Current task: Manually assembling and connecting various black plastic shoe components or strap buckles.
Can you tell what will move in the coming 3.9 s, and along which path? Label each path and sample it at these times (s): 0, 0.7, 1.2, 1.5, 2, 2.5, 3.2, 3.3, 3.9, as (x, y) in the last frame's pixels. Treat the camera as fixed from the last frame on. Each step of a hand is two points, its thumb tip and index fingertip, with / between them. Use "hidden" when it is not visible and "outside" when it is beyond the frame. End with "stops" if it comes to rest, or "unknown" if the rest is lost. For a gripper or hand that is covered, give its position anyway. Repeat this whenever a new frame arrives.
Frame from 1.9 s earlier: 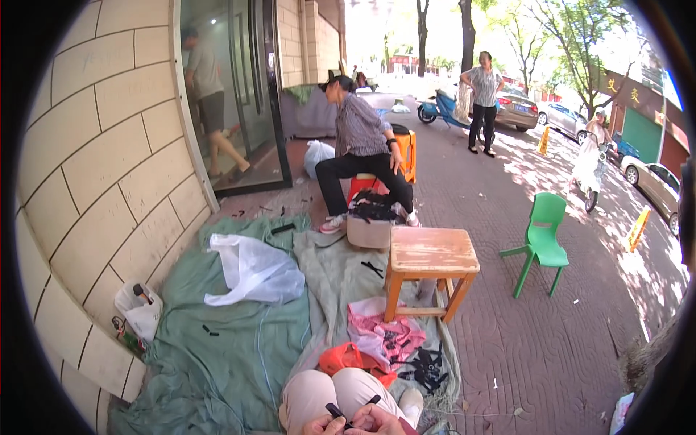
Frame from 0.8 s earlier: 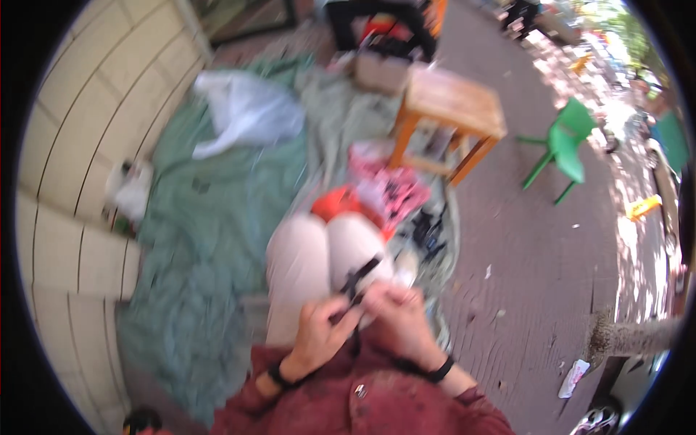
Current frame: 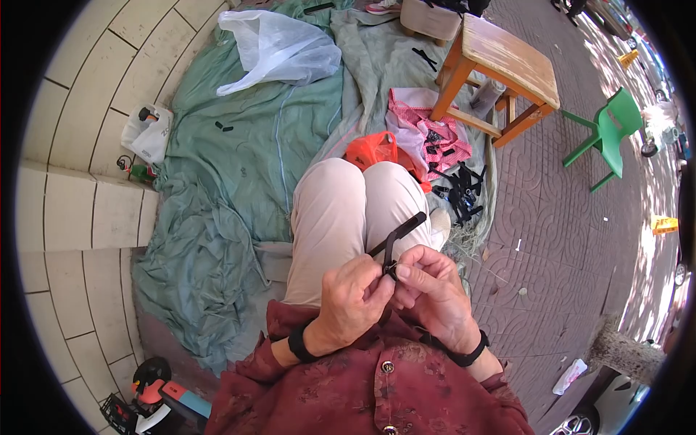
black plastic strap: (388, 259) (378, 265) (381, 259) (387, 261) (410, 267) hidden hidden hidden hidden
black plastic strap: (399, 233) (399, 233) (399, 233) (399, 233) (399, 233) (399, 233) (400, 234) (402, 236) (404, 263)
small metal buckle: (390, 268) (391, 274) (390, 272) (399, 268) (414, 261) hidden hidden hidden hidden
left hand: (391, 273)/(377, 282) (393, 282)/(390, 280) (396, 283)/(380, 284) (393, 278)/(378, 288) (390, 274)/(389, 279) (371, 252)/(385, 245) (356, 254)/(368, 241) (358, 253)/(369, 240) (389, 269)/(402, 270)
right hand: (404, 267)/(407, 270) (402, 266)/(405, 268) (399, 255)/(395, 256) (402, 258)/(398, 259) (427, 246)/(425, 247) (494, 207)/(490, 205) (413, 229)/(415, 215) (415, 230)/(415, 218) (402, 250)/(399, 237)

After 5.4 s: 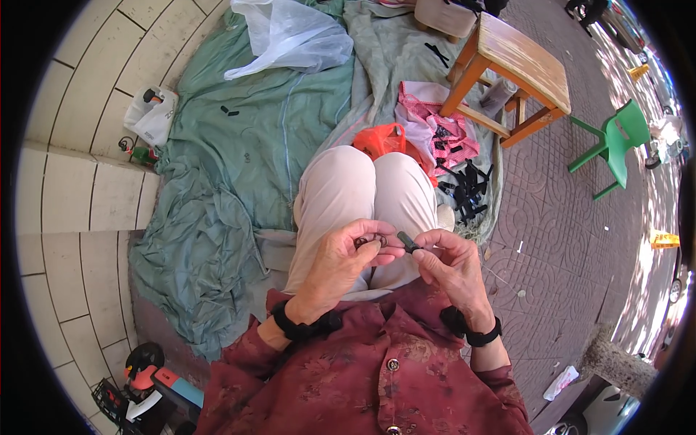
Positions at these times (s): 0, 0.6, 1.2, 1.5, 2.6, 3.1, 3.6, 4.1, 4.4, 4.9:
black plastic strap: (412, 247) (408, 256) (412, 262) (410, 264) (405, 267) (375, 258) (393, 283) hidden hidden hidden
small metal buckle: (380, 240) (388, 244) (401, 254) (398, 255) (392, 257) (376, 256) hidden hidden hidden hidden
left hand: (381, 241)/(394, 231) (382, 244)/(391, 235) (389, 258)/(399, 241) (388, 260)/(398, 243) (382, 257)/(399, 248) (374, 264)/(382, 256) (368, 272)/(365, 284) (350, 306)/(342, 317) (352, 319)/(341, 322) (346, 324)/(341, 327)
right hand: (417, 255)/(414, 246) (415, 257)/(411, 256) (419, 261)/(415, 258) (419, 261)/(414, 257) (416, 270)/(413, 272) (387, 268)/(385, 245) (375, 289)/(378, 278) (364, 325)/(376, 317) (354, 332)/(361, 323) (357, 352)/(367, 340)

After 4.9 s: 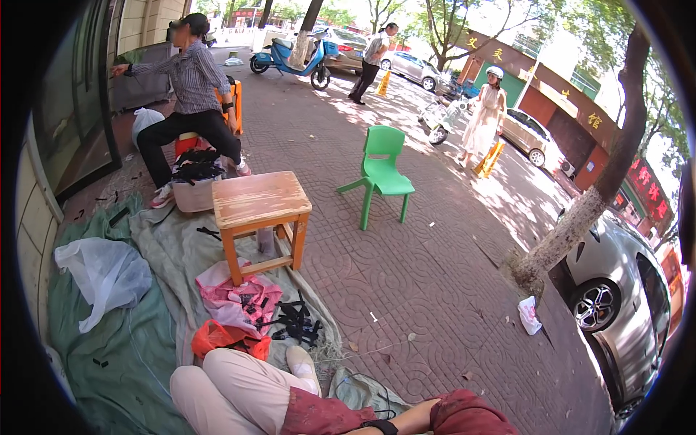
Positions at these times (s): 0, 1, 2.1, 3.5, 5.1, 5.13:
left hand: outside outside (260, 432)/outside (271, 429)/outside (264, 419)/(259, 434) (265, 419)/(260, 434)
right hand: outside outside outside/(273, 426) outside/(280, 430) (282, 429)/(277, 424) (282, 429)/(277, 424)

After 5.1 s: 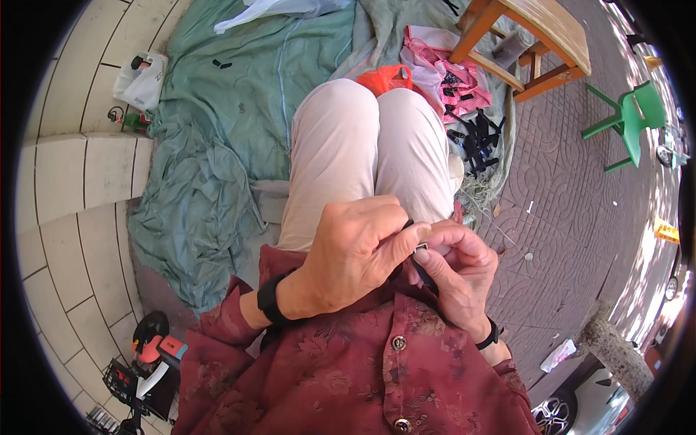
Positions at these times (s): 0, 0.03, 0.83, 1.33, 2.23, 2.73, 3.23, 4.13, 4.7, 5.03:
black plastic strap: (420, 259) (420, 258) (408, 265) (407, 250) (402, 235) (383, 227) (378, 248) (371, 293) (375, 279) (373, 233)
small metal buckle: (421, 248) (421, 247) hidden hidden hidden (395, 230) (387, 247) (380, 294) (384, 282) (380, 245)
left hand: (425, 228)/(391, 240) (426, 230)/(393, 240) (409, 253)/(386, 247) (404, 238)/(386, 235) (400, 227)/(383, 224) (384, 238)/(386, 234) (394, 255)/(398, 240) (364, 287)/(358, 301) (358, 271)/(344, 291) (385, 271)/(398, 252)
right hand: (421, 254)/(423, 244) (421, 253)/(423, 243) (405, 248)/(405, 240) (409, 238)/(408, 231) (402, 230)/(401, 220) (400, 239)/(402, 223) (402, 250)/(401, 235) (398, 297)/(397, 283) (402, 297)/(411, 284) (402, 263)/(414, 248)

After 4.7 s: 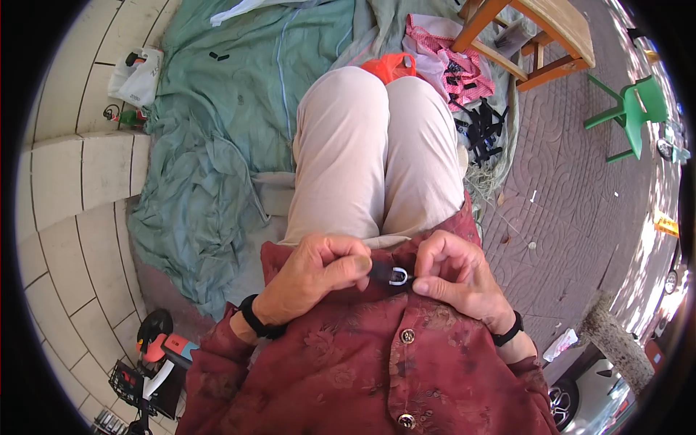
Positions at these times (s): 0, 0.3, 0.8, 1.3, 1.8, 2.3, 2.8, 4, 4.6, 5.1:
black plastic strap: (388, 273) (386, 227) (388, 225) (398, 225) (400, 217) (400, 216) (405, 226) (394, 217) (409, 228) (503, 171)
small metal buckle: (398, 276) (394, 238) (398, 239) (403, 240) (406, 230) (404, 229) (407, 239) hidden hidden hidden
left hand: (372, 266)/(357, 286) (400, 265)/(410, 245) (402, 245)/(387, 245) (406, 244)/(382, 252) (415, 234)/(401, 243) (404, 240)/(385, 245) (409, 241)/(384, 251) (409, 241)/(398, 243) (413, 258)/(392, 259) (383, 220)/(406, 205)
right hand: (415, 290)/(424, 277) (415, 256)/(427, 241) (400, 245)/(398, 232) (414, 247)/(419, 246) (415, 243)/(421, 239) (426, 234)/(425, 230) (423, 243)/(429, 243) (409, 234)/(413, 228) (419, 219)/(421, 224) (517, 157)/(519, 154)

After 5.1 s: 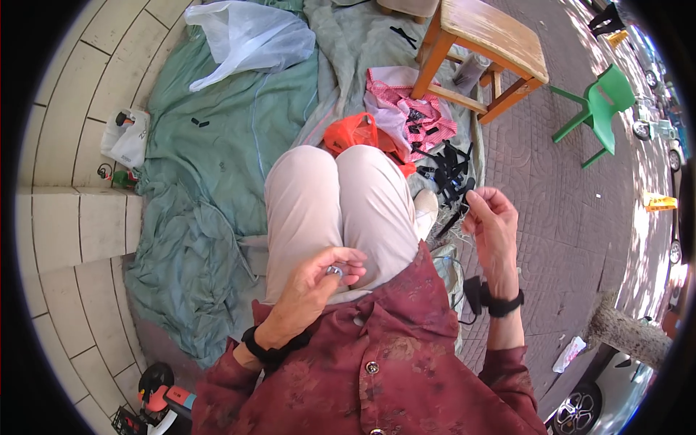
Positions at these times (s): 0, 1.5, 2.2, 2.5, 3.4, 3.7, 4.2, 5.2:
orange-red plastic bag: (359, 134) (357, 154) (364, 152) (355, 133) stops
bunch of black plastic straps: hidden (359, 161) (366, 150) (398, 144) (340, 280) (344, 287) stops
black plastic strap: hidden hidden hidden hidden (354, 223) (336, 230) (351, 207) (354, 211)
left hand: (344, 276)/(363, 260) (301, 265)/(312, 259) (305, 267)/(315, 261) (307, 261)/(317, 253) (244, 276)/(249, 260) (274, 275)/(285, 260) (307, 244)/(322, 227) (338, 244)/(342, 230)
right hand: (468, 196)/(471, 193) (371, 169)/(369, 153) (367, 155)/(359, 137) (407, 158)/(392, 138) (377, 255)/(354, 238) (363, 238)/(341, 205) (380, 218)/(364, 209) (368, 222)/(360, 206)

